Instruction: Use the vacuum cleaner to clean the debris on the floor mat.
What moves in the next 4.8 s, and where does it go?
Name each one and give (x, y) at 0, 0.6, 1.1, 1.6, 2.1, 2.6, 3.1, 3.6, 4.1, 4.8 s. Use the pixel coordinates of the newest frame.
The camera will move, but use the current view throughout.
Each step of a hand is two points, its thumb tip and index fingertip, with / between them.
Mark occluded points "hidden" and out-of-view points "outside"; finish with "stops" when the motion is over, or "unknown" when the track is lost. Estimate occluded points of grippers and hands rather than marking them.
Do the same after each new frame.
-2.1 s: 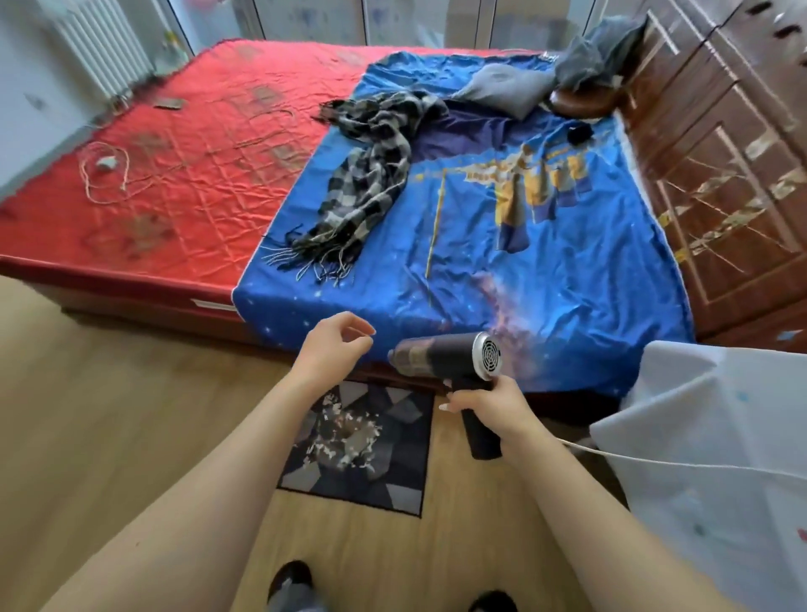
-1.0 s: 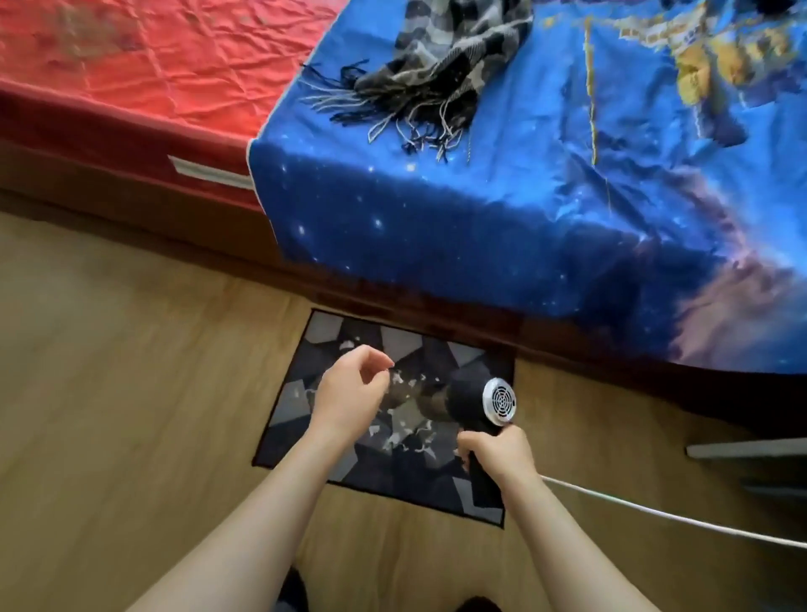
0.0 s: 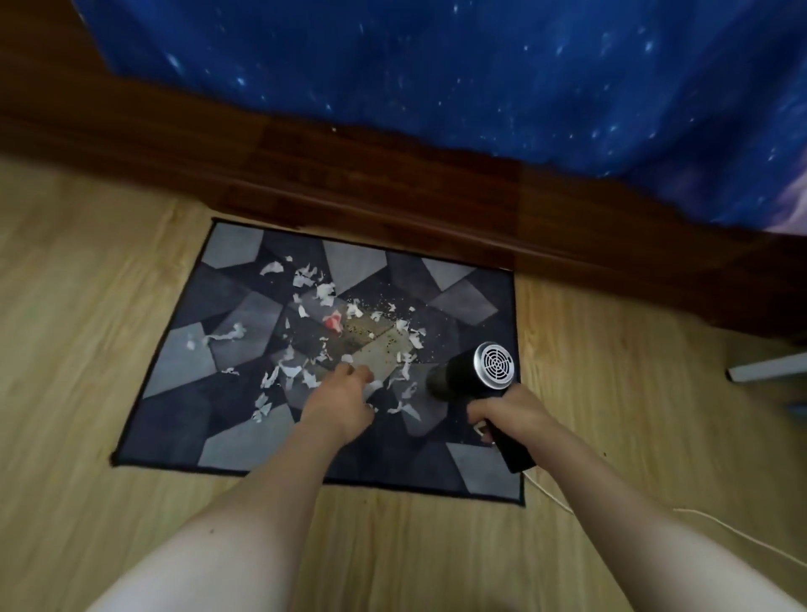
black handheld vacuum cleaner: (475, 377) (455, 402) (447, 397) (449, 389) (450, 370) (439, 363) (425, 375) (409, 384) (394, 379) (381, 376)
left hand: (368, 406)/(369, 372) (374, 422)/(376, 382) (371, 419)/(371, 379) (371, 413)/(370, 374) (365, 410)/(366, 371) (359, 411)/(362, 369) (351, 419)/(349, 384) (342, 419)/(337, 394) (326, 424)/(329, 387) (322, 426)/(324, 380)
right hand: (470, 420)/(476, 416) (463, 455)/(460, 451) (451, 446)/(449, 438) (450, 435)/(452, 433) (447, 413)/(448, 413) (438, 408)/(438, 408) (437, 424)/(435, 419) (424, 430)/(422, 427) (409, 424)/(405, 424) (393, 420)/(392, 419)

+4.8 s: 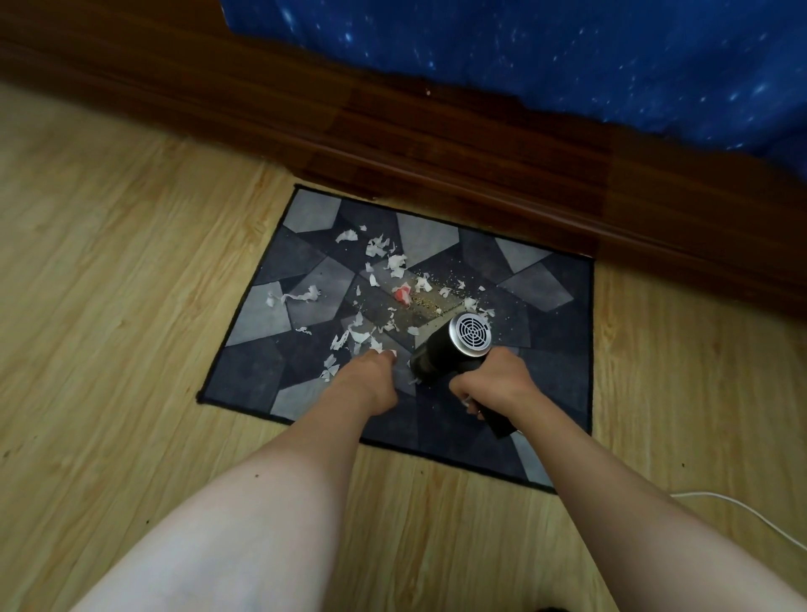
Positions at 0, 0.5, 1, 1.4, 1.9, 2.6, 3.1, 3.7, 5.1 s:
black handheld vacuum cleaner: (454, 348) (458, 349) (470, 352) (499, 350) (484, 342) (464, 339) (433, 335) (419, 330) (377, 320)
left hand: (388, 391)/(392, 348) (389, 391)/(392, 350) (390, 391)/(392, 355) (409, 385)/(408, 353) (404, 382)/(403, 348) (382, 378)/(382, 339) (350, 380)/(350, 338) (345, 382)/(345, 336) (325, 382)/(320, 336)
right hand: (463, 393)/(462, 392) (470, 398)/(470, 393) (480, 401)/(478, 395) (504, 394)/(507, 393) (486, 386)/(486, 390) (469, 386)/(467, 385) (438, 381)/(439, 384) (422, 374)/(424, 380) (385, 364)/(387, 369)

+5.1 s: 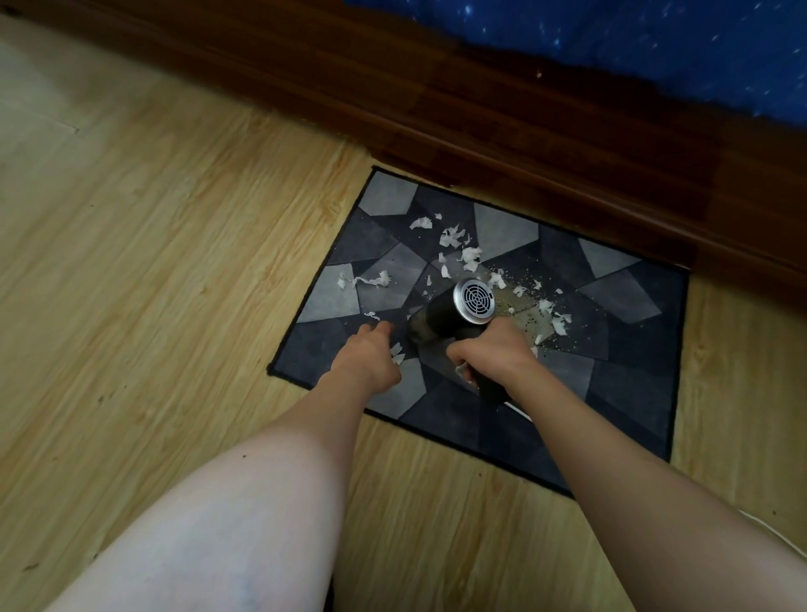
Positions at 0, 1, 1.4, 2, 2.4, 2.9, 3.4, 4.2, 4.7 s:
black handheld vacuum cleaner: (456, 314) (444, 322) (438, 325) (410, 292) (388, 281) (376, 270) (411, 275) (415, 256) (436, 262)
left hand: (393, 371)/(389, 323) (381, 385)/(376, 340) (380, 380)/(376, 337) (319, 306)/(327, 269) (333, 310)/(332, 269) (329, 304)/(331, 275) (341, 303)/(346, 263) stops
right hand: (460, 361)/(463, 366) (455, 372)/(458, 376) (446, 374)/(445, 376) (406, 337)/(409, 344) (379, 325)/(382, 324) (369, 313)/(371, 317) (404, 319)/(405, 321) (407, 299)/(407, 298) (426, 303)/(431, 299)

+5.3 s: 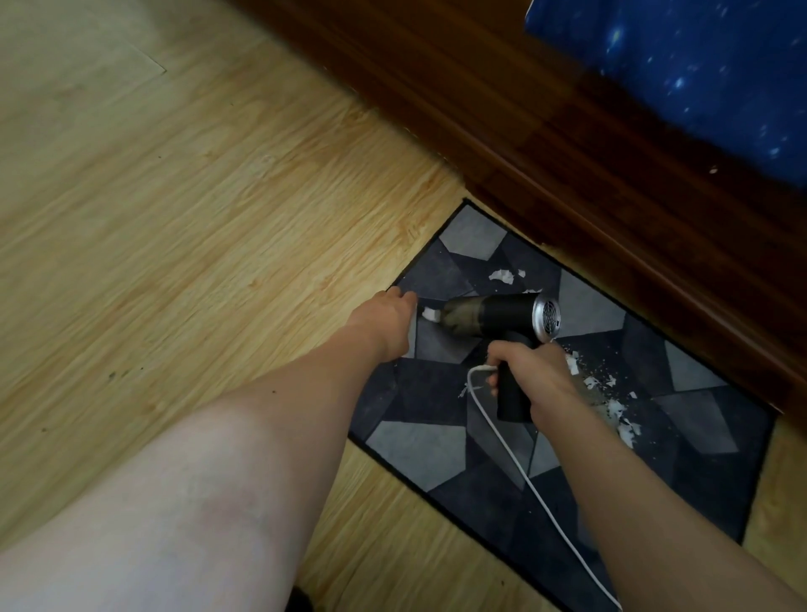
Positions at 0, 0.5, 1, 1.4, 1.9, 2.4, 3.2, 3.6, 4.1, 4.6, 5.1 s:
black handheld vacuum cleaner: (508, 321) (510, 313) (501, 296) (524, 343) (535, 374) (548, 397) (551, 328) (558, 333) (567, 363) (572, 336) (580, 315)
left hand: (398, 336)/(410, 297) (398, 332)/(410, 297) (412, 336)/(419, 298) (411, 336)/(422, 301) (423, 343)/(435, 314) (423, 351)/(441, 325) (440, 357)/(463, 329) (438, 361)/(461, 329) (461, 361)/(480, 331) (464, 357)/(482, 322) (474, 352)/(487, 311)
right hand: (488, 364)/(493, 355) (490, 354)/(494, 349) (481, 330)/(495, 335) (506, 381)/(515, 379) (518, 421)/(527, 424) (528, 445)/(535, 453) (529, 361)/(548, 372) (538, 373)/(553, 374) (551, 404)/(564, 406) (546, 376)/(553, 381) (545, 349)/(553, 350)

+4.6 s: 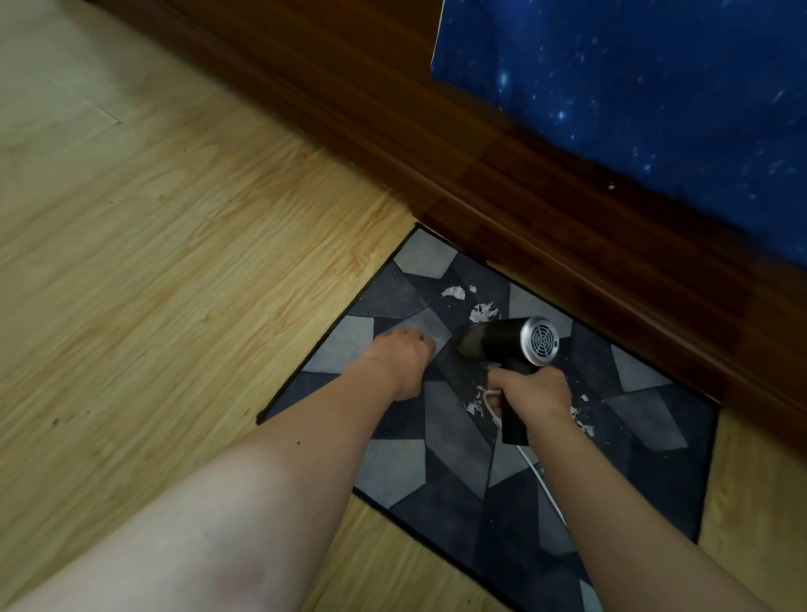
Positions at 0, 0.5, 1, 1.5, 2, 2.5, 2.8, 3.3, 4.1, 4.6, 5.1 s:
black handheld vacuum cleaner: (511, 344) (517, 324) (520, 304) (508, 313) (550, 356) (538, 347) (566, 347) (565, 337) (537, 309) (537, 313) (563, 341)
left hand: (415, 374)/(431, 339) (426, 368)/(436, 328) (442, 337)/(437, 287) (439, 342)/(437, 293) (447, 366)/(449, 322) (448, 367)/(453, 325) (455, 367)/(459, 323) (456, 372)/(458, 332) (453, 370)/(456, 331) (448, 368)/(452, 330) (454, 371)/(459, 334)
right hand: (491, 385)/(497, 389) (488, 359)/(495, 359) (489, 336)/(494, 334) (489, 353)/(491, 349) (521, 389)/(529, 389) (507, 381)/(515, 381) (526, 370)/(536, 373) (531, 368)/(539, 368) (509, 340)/(516, 341) (509, 344)/(517, 345) (533, 372)/(541, 372)

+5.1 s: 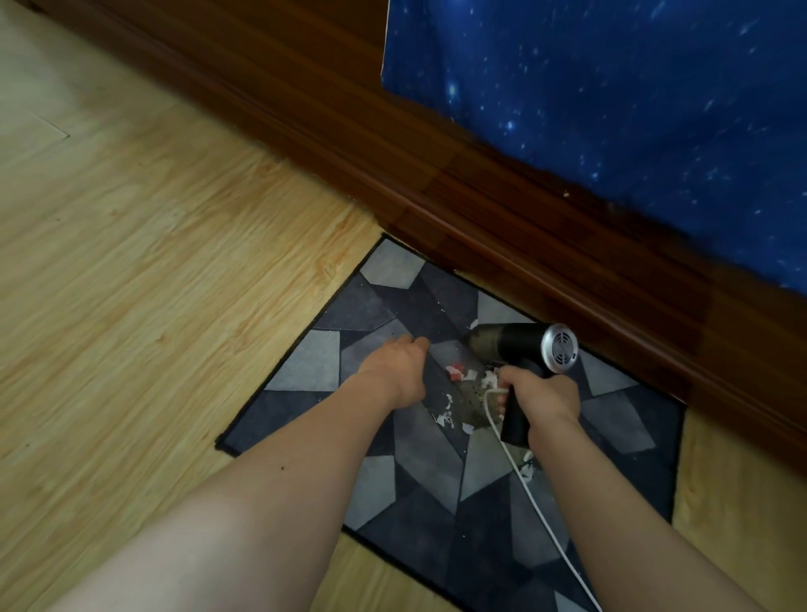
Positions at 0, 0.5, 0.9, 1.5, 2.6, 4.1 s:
black handheld vacuum cleaner: (527, 348) (546, 367) (537, 351) (481, 308) (504, 346) (483, 309)
gray geometric floor mat: (462, 415) (462, 415) (462, 415) (462, 415) (456, 437) (455, 431)
left hand: (422, 383)/(426, 345) (425, 386)/(433, 345) (426, 387)/(432, 348) (415, 380)/(414, 348) (406, 419)/(407, 385) (409, 398)/(412, 365)
right hand: (499, 381)/(508, 381) (506, 391)/(512, 392) (502, 382)/(506, 380) (459, 342)/(465, 344) (479, 386)/(484, 386) (480, 349)/(488, 343)

